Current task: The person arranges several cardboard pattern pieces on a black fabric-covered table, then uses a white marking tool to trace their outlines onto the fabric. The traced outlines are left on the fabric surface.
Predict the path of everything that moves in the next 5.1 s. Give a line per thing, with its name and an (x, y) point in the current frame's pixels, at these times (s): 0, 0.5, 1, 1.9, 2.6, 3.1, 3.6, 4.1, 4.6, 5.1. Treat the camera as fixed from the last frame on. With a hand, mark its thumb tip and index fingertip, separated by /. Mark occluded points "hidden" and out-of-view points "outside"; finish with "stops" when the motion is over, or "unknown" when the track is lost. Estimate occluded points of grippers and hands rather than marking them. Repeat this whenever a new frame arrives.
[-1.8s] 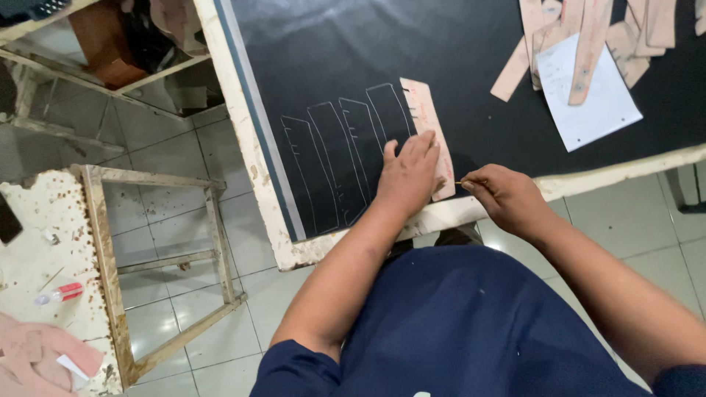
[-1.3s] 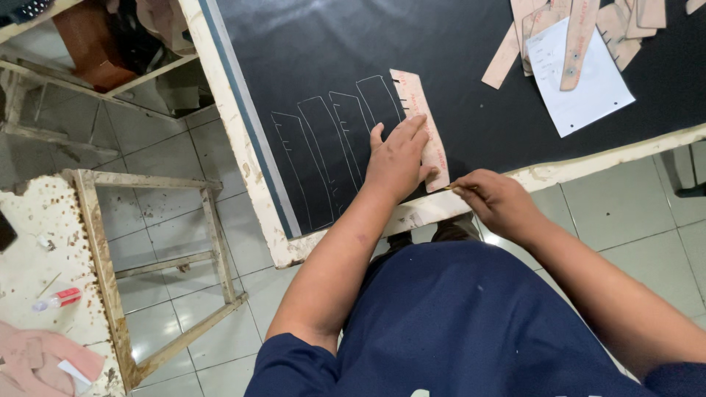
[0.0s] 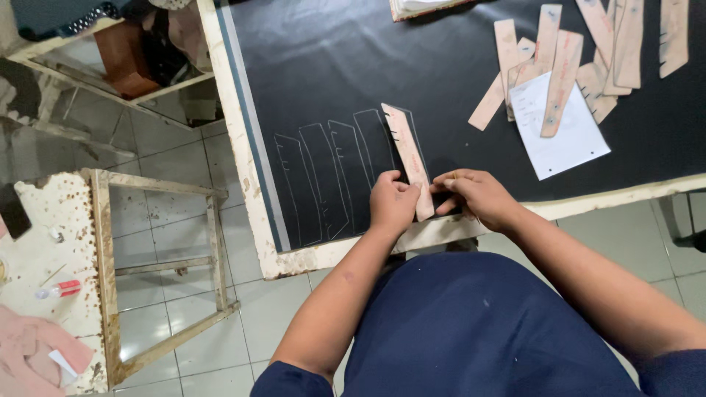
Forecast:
notched tan cardboard pattern piece: (409, 161) (437, 149) stops
thin marking pen: (456, 169) (470, 164) hidden hidden hidden hidden hidden (419, 91) (448, 108) (474, 193)
left hand: (416, 184)/(402, 174) (429, 172)/(423, 135) (442, 204)/(431, 158) (441, 205)/(432, 159) (441, 202)/(435, 164) (448, 196)/(439, 167) (452, 191)/(448, 182) (447, 186)/(445, 175) (445, 185)/(446, 174) (444, 195)/(447, 166)
right hand: (452, 182)/(437, 183) (463, 176)/(461, 181) (458, 185)/(459, 169) (460, 199)/(455, 172) (459, 201)/(455, 173) (431, 148)/(435, 146) (422, 129)/(426, 124) (416, 91)/(420, 89) (448, 111)/(449, 108) (475, 198)/(475, 194)

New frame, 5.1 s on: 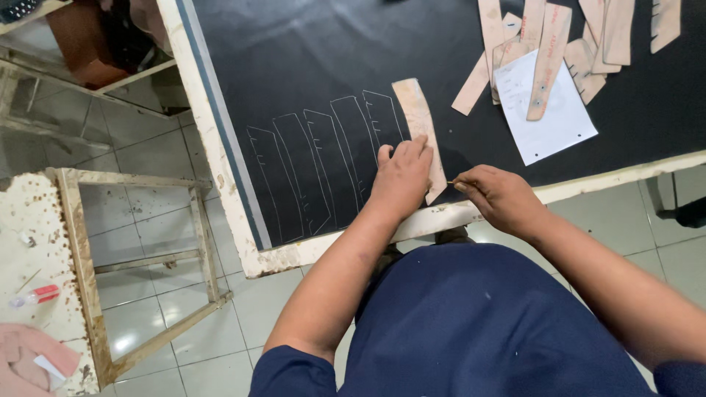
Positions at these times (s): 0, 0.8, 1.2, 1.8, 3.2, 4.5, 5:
notched tan cardboard pattern piece: (424, 138) (424, 138) (424, 138) (424, 138) (422, 140) (466, 119) (481, 115)
thin marking pen: (458, 182) (441, 205) (442, 188) (435, 174) hidden (501, 137) (513, 137)
left hand: (428, 184)/(430, 154) (422, 174)/(430, 152) (421, 169)/(429, 152) (414, 156)/(428, 153) (430, 181)/(434, 159) (439, 155)/(437, 124) (442, 164)/(448, 143)
right hand: (459, 187)/(459, 183) (441, 212)/(437, 205) (441, 192)/(441, 187) (435, 174)/(436, 170) (452, 157)/(444, 138) (485, 146)/(484, 149) (495, 140)/(497, 143)

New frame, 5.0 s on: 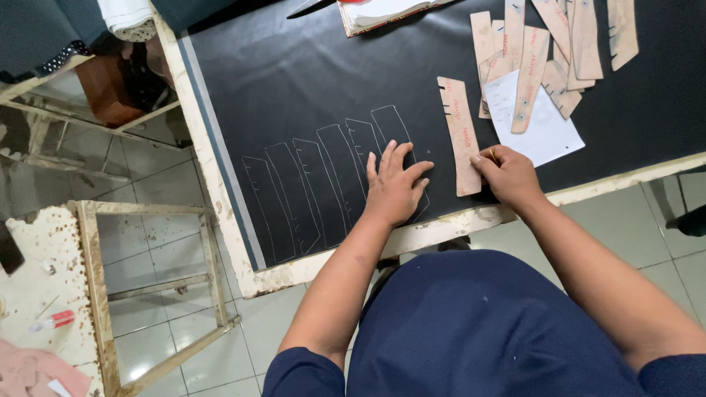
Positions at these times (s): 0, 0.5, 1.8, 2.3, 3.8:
notched tan cardboard pattern piece: (460, 136) (457, 141) (432, 156) stops
thin marking pen: (492, 154) (489, 159) (463, 176) (462, 178) hidden
left hand: (425, 183)/(429, 163) (420, 183)/(424, 174) (432, 193)/(419, 153) (432, 193)/(420, 152) (447, 189)/(435, 166)
right hand: (474, 158)/(479, 160) (472, 163)/(477, 163) (456, 190)/(450, 164) (455, 192)/(450, 164) (427, 151)/(430, 149)

